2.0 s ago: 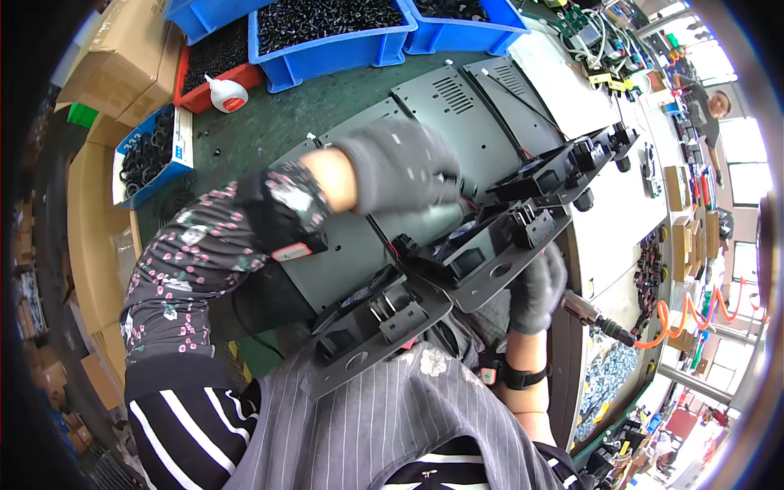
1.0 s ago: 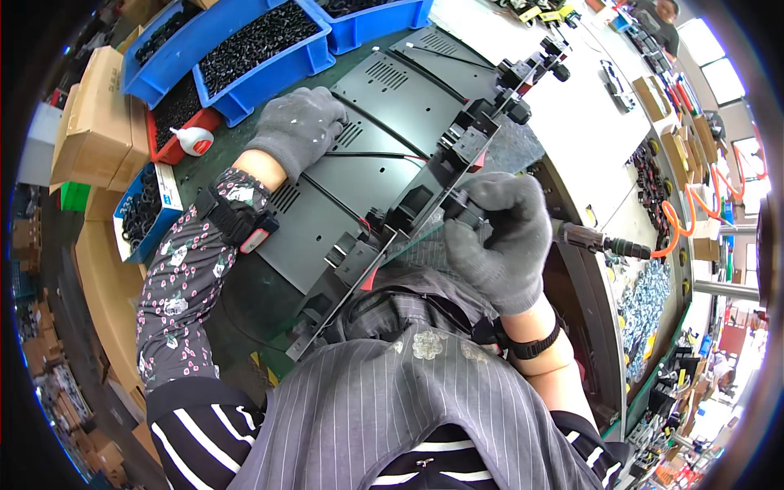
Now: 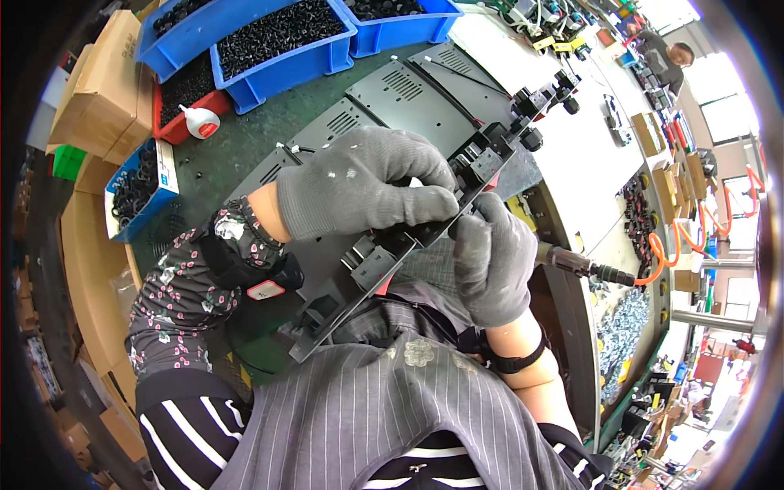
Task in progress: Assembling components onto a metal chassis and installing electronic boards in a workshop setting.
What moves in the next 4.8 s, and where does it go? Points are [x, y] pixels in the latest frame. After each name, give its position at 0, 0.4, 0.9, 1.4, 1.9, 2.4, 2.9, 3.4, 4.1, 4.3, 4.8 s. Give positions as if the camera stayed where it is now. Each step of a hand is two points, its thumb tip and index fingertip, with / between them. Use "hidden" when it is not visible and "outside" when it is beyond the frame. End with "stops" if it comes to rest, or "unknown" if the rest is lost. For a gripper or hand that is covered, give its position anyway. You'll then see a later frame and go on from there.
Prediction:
black plastic cable gland: [458, 228] [461, 246] [463, 243] [461, 238] [465, 221] [460, 218] [458, 218] [453, 217] [461, 218] [462, 219] [482, 231]
left hand: [449, 215]/[438, 199] [464, 218]/[450, 195] [451, 207]/[442, 189] [467, 184]/[456, 201] [451, 173]/[440, 191] [444, 189]/[444, 177] [444, 201]/[447, 180] [449, 200]/[451, 184] [453, 211]/[456, 189] [450, 209]/[455, 194] [452, 185]/[451, 176]
right hand: [460, 219]/[466, 216] [485, 211]/[461, 240] [479, 215]/[466, 243] [485, 210]/[463, 237] [449, 238]/[490, 204] [471, 227]/[481, 226] [447, 234]/[484, 213] [447, 231]/[476, 217] [437, 224]/[462, 229] [436, 224]/[459, 229] [462, 216]/[459, 228]

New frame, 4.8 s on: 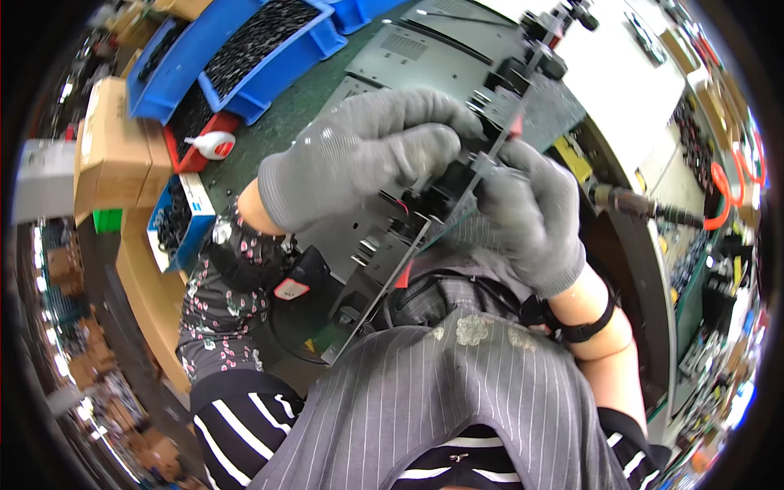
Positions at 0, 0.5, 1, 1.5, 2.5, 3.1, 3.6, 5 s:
grey metal chassis panel with red switch: [355, 245] [355, 245] [355, 245] [348, 229] [301, 233] [301, 233] [285, 250] [304, 235]
black plastic cable gland: [522, 188] [544, 195] [493, 195] stops
black plastic cable gland: hidden [413, 196] [420, 138] [507, 242] [348, 276] [370, 254] [384, 239] [369, 252]
left hand: [461, 146]/[467, 134] [408, 209]/[421, 183] [396, 168]/[408, 150] [335, 292]/[340, 269] [317, 283]/[312, 270] [330, 278]/[325, 267] [178, 219]/[178, 217] [329, 272]/[317, 251]
right hand: [487, 178]/[491, 190] [567, 175]/[521, 164] [502, 218]/[522, 170] [511, 251]/[539, 239] [363, 301]/[361, 283] [356, 252]/[355, 233] [376, 257]/[373, 218] [343, 273]/[363, 230]

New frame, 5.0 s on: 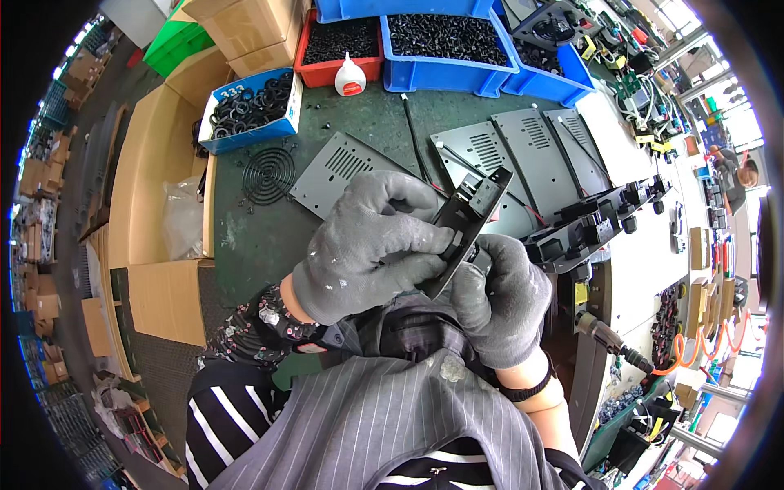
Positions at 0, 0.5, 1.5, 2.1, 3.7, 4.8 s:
grey metal chassis panel with red switch: [423, 214] [405, 194] [364, 185] [384, 197] [440, 206] [412, 212]
left hand: [435, 258]/[446, 236] [447, 268]/[436, 249] [450, 269]/[480, 243] [475, 267]/[483, 251] [447, 261]/[457, 221] [318, 95]/[298, 78]
right hand: [453, 266]/[476, 244] [450, 272]/[476, 247] [488, 255]/[492, 248] [497, 267]/[499, 274] [430, 268]/[460, 263] [522, 273]/[518, 280]

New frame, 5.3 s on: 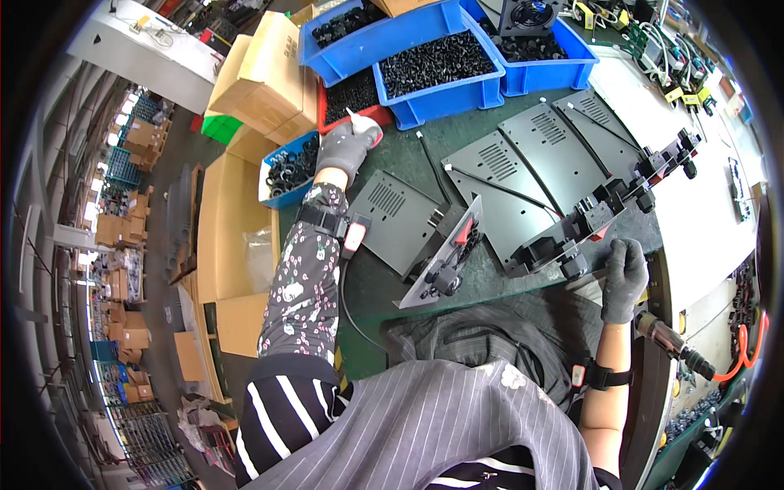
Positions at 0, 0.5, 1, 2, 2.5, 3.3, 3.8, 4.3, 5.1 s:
white glue bottle with red label: [365, 129] [343, 215] [363, 279] [362, 233] [505, 195] [510, 191] [590, 148] [606, 163] [656, 138]
left hand: [372, 129]/[360, 131] [346, 232]/[351, 202] [361, 298]/[367, 264] [354, 260]/[369, 226] [471, 194]/[492, 169] [477, 193]/[505, 168] [569, 147]/[569, 126] [585, 158]/[582, 127] [642, 131]/[632, 111]
right hand: [618, 243]/[614, 246] [627, 239]/[618, 246] [641, 240]/[632, 221] [638, 245]/[632, 232] [623, 253]/[626, 241] [623, 248]/[615, 252] [617, 250]/[612, 254] [617, 255]/[613, 257] [607, 256]/[609, 269]

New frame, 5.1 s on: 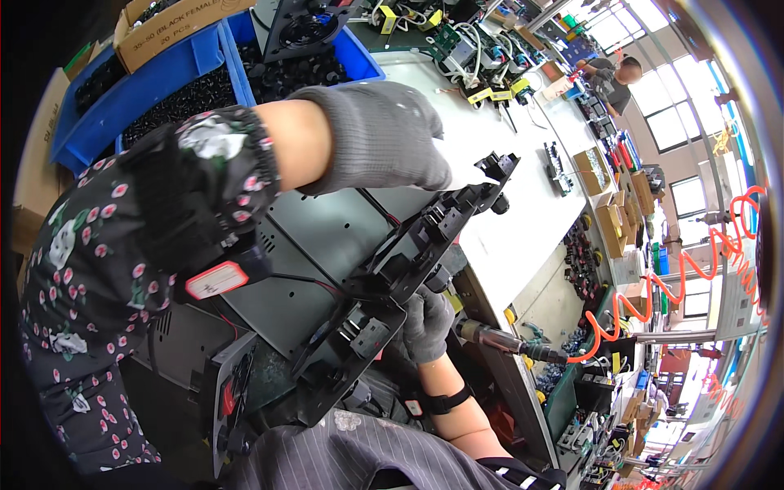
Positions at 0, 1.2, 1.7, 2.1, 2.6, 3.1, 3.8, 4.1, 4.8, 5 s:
grey metal chassis panel with red switch: [202, 365] [202, 365] [202, 365] [202, 365] [202, 365] [202, 365] [223, 376] [237, 386] [230, 413] [229, 413]
grey metal chassis panel with red switch: [294, 312] [294, 312] [294, 312] [294, 312] [294, 312] [294, 312] [287, 323] [230, 357] [239, 321] [236, 329]
grey metal chassis panel with red switch: [345, 235] [345, 235] [345, 235] [345, 235] [345, 235] [345, 235] [345, 235] [345, 235] [352, 235] [274, 292]
white glue bottle with red label: [459, 168] [325, 63] [113, 234] [117, 242] stops
black plastic cable gland: [365, 386] [365, 386] [365, 386] [365, 386] [365, 386] [365, 386] [357, 376] [267, 403] hidden hidden
black plastic cable gland: [247, 433] [247, 433] [247, 433] [247, 433] [247, 433] [247, 433] [260, 469] [262, 461] hidden hidden
left hand: [439, 181]/[427, 145] [315, 115]/[321, 92] [120, 239]/[107, 230] [87, 306]/[78, 286] [306, 480]/[273, 445] unknown
right hand: [408, 294]/[415, 303] [420, 293]/[416, 285] [420, 284]/[414, 282] [412, 282]/[410, 280] [408, 281]/[408, 279] [441, 298]/[438, 291] [378, 332]/[342, 317] [294, 393]/[273, 324] [427, 251]/[410, 211] [338, 312]/[334, 278]

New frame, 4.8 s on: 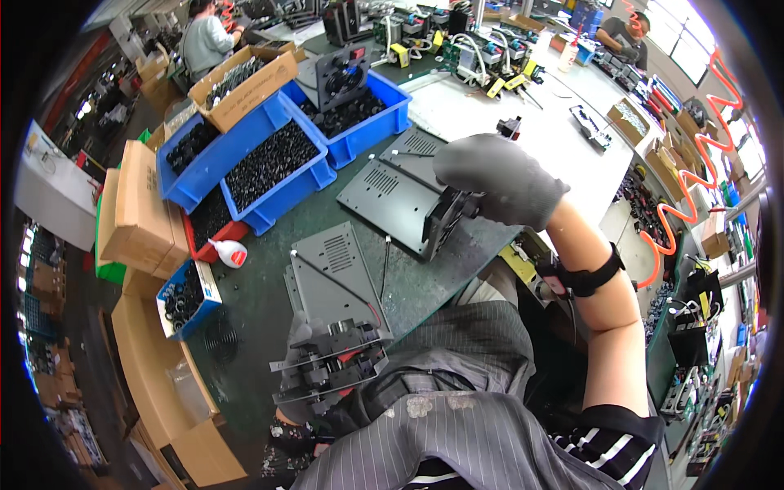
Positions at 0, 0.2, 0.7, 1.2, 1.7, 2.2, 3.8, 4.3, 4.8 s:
grey metal chassis panel with red switch: [325, 374] [324, 372] [317, 371] [316, 373] [628, 72] [564, 94] [537, 84] stops
grey metal chassis panel with red switch: [337, 300] [333, 306] [314, 342] [315, 338] [604, 87] [556, 101] [526, 95] stops
grey metal chassis panel with red switch: [410, 206] [353, 236] [322, 279] [318, 264] [557, 107] [543, 107] [510, 106] stops
grey metal chassis panel with red switch: [429, 153] [429, 153] [429, 153] [429, 153] [429, 153] [429, 153] outside [332, 48] hidden
left hand: [331, 384]/[320, 338] [337, 383]/[334, 338] [338, 394]/[323, 359] [333, 376]/[294, 323] [460, 224]/[400, 79] [357, 245]/[349, 207] [365, 247]/[352, 212] [369, 253]/[355, 218] [357, 249]/[352, 215]
right hand: [469, 205]/[445, 177] [396, 234]/[389, 210] [355, 256]/[345, 251] [348, 280]/[334, 280] [566, 143]/[554, 117] [563, 133]/[559, 131] outside [334, 41]/[322, 35] [379, 170]/[372, 150]

